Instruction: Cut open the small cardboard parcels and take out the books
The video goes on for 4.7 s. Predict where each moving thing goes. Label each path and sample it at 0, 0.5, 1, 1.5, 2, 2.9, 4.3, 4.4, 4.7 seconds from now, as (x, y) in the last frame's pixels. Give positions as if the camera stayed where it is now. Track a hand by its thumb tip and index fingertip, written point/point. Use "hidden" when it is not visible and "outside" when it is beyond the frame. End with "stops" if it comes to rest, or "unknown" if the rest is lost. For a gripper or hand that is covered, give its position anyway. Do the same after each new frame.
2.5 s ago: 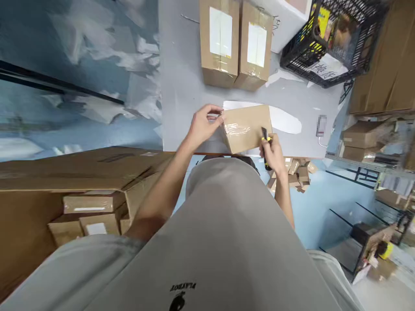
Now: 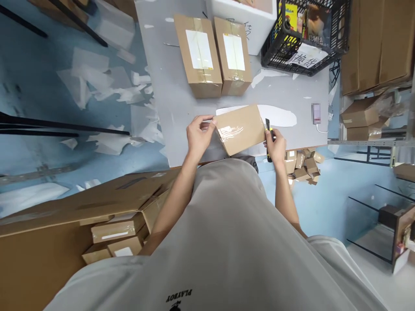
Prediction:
small cardboard parcel: (241, 129) (233, 129) (227, 129) (226, 129) (225, 129) (228, 133) stops
yellow and black utility knife: (269, 138) (264, 142) (260, 139) (257, 136) (256, 133) (257, 143) (256, 140) (257, 141) (258, 150)
left hand: (215, 119)/(213, 118) (236, 124)/(235, 116) (251, 135)/(254, 132) (251, 135)/(253, 132) (249, 135)/(252, 131) (250, 137)/(252, 136) (251, 136)/(253, 133) stops
right hand: (267, 129)/(265, 133) (261, 139)/(259, 142) (258, 140)/(255, 136) (256, 137)/(252, 134) (256, 134)/(253, 133) (258, 148)/(256, 150) (257, 142)/(255, 143) (260, 146)/(256, 146) (260, 154)/(258, 154)

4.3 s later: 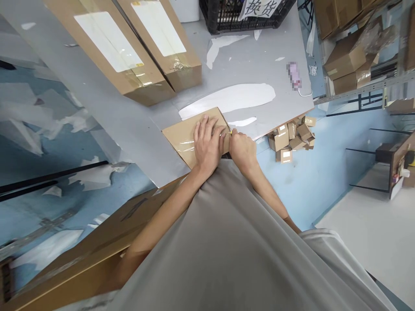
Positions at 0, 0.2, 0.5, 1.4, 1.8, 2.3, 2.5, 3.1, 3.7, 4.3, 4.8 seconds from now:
small cardboard parcel: (196, 137) (198, 139) (200, 140) (188, 143) (191, 144) (238, 117) (233, 120) (234, 119) (231, 119) (236, 119) (244, 116)
yellow and black utility knife: (231, 135) (233, 135) (237, 145) (231, 128) (229, 127) (269, 107) (274, 104) (229, 125) (226, 125) (244, 117) (254, 114)
left hand: (223, 134)/(226, 128) (225, 135)/(228, 128) (226, 136)/(227, 127) (164, 156)/(153, 150) (148, 165)/(143, 160) unknown
right hand: (233, 137)/(232, 137) (237, 141)/(235, 140) (241, 149)/(239, 149) (219, 118)/(224, 124) (214, 117)/(221, 124) (263, 96)/(262, 104) (267, 94)/(266, 102) (225, 128)/(226, 126) (223, 129)/(224, 126) (240, 119)/(236, 123) (247, 116)/(242, 120)

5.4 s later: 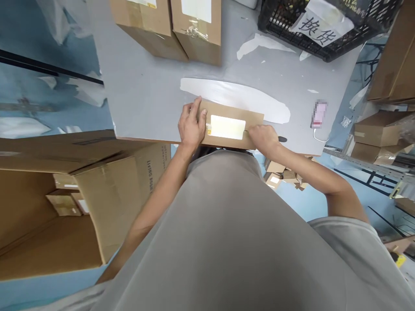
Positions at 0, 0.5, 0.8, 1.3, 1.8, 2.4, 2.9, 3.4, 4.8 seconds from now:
small cardboard parcel: (230, 126) (228, 127) (220, 124) (206, 119) (210, 116) (211, 115) (209, 116) (214, 117) (214, 125)
yellow and black utility knife: (266, 136) (271, 137) (268, 131) (249, 127) (254, 127) (185, 129) (179, 127) (179, 122) (186, 141)
left hand: (207, 111)/(202, 98) (207, 111)/(200, 98) (192, 106)/(185, 94) (165, 101)/(167, 95) (183, 103)/(189, 98) (180, 102)/(185, 91) (180, 103)/(186, 92) (188, 103)/(193, 93) (184, 106)/(191, 102)
right hand: (250, 137)/(251, 135) (263, 136)/(263, 134) (264, 125)/(258, 129) (248, 120)/(246, 132) (249, 117)/(250, 118) (176, 130)/(184, 127) (171, 128)/(181, 129) (171, 127)/(184, 126) (187, 153)/(191, 152)

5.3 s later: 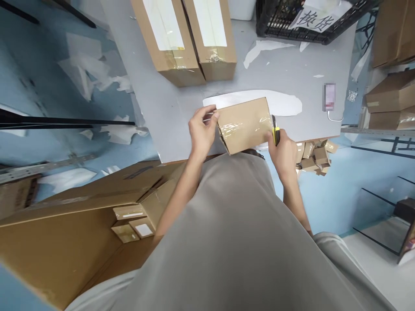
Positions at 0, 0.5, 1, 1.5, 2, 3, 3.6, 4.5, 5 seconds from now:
small cardboard parcel: (245, 125) (243, 123) (241, 123) (240, 124) (240, 127) (241, 125) (241, 124) (230, 128) (220, 130)
yellow and black utility knife: (276, 133) (312, 112) (312, 107) (299, 116) (290, 121) (302, 122) (306, 121) (289, 116) (294, 115)
left hand: (219, 111)/(216, 108) (269, 124)/(268, 117) (268, 123)/(268, 121) (268, 125)/(269, 122) (267, 128)/(269, 125) (264, 127)/(265, 123) (262, 126)/(262, 122) (211, 130)/(192, 124) (183, 128)/(179, 128)
right hand: (269, 134)/(273, 138) (277, 124)/(274, 129) (271, 126)/(266, 126) (272, 127)/(270, 128) (273, 130)/(271, 132) (275, 137)/(274, 140) (273, 140)/(269, 143) (279, 122)/(280, 116) (256, 115)/(250, 121)

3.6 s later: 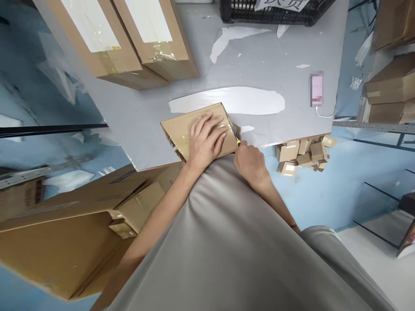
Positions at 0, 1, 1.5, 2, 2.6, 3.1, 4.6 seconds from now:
small cardboard parcel: (200, 132) (191, 137) (184, 137) (203, 124) (197, 123) (197, 125) (203, 124)
yellow and black utility knife: (239, 143) (264, 119) (260, 121) stops
left hand: (226, 134)/(228, 128) (164, 141)/(146, 134) (137, 138)/(140, 136) unknown
right hand: (240, 149)/(239, 151) (260, 121)/(263, 115) (221, 119)/(221, 125) (234, 116)/(236, 116) (232, 114)/(233, 115) (220, 121)/(210, 105) (216, 82)/(219, 83)

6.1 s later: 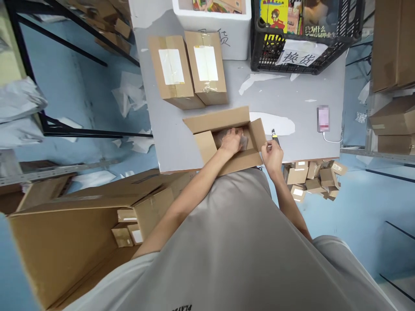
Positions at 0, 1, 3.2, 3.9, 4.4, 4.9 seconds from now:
small cardboard parcel: (227, 142) (233, 145) (200, 150) stops
pink book: (237, 140) (232, 143) (226, 135) (228, 136) (218, 131) (207, 137)
left hand: (240, 145)/(241, 137) (228, 150)/(231, 145) unknown
right hand: (266, 145)/(262, 145) (263, 149)/(262, 151) (232, 139)/(233, 142) (247, 151)/(237, 148) (250, 139)/(236, 141) (214, 154)/(222, 152)

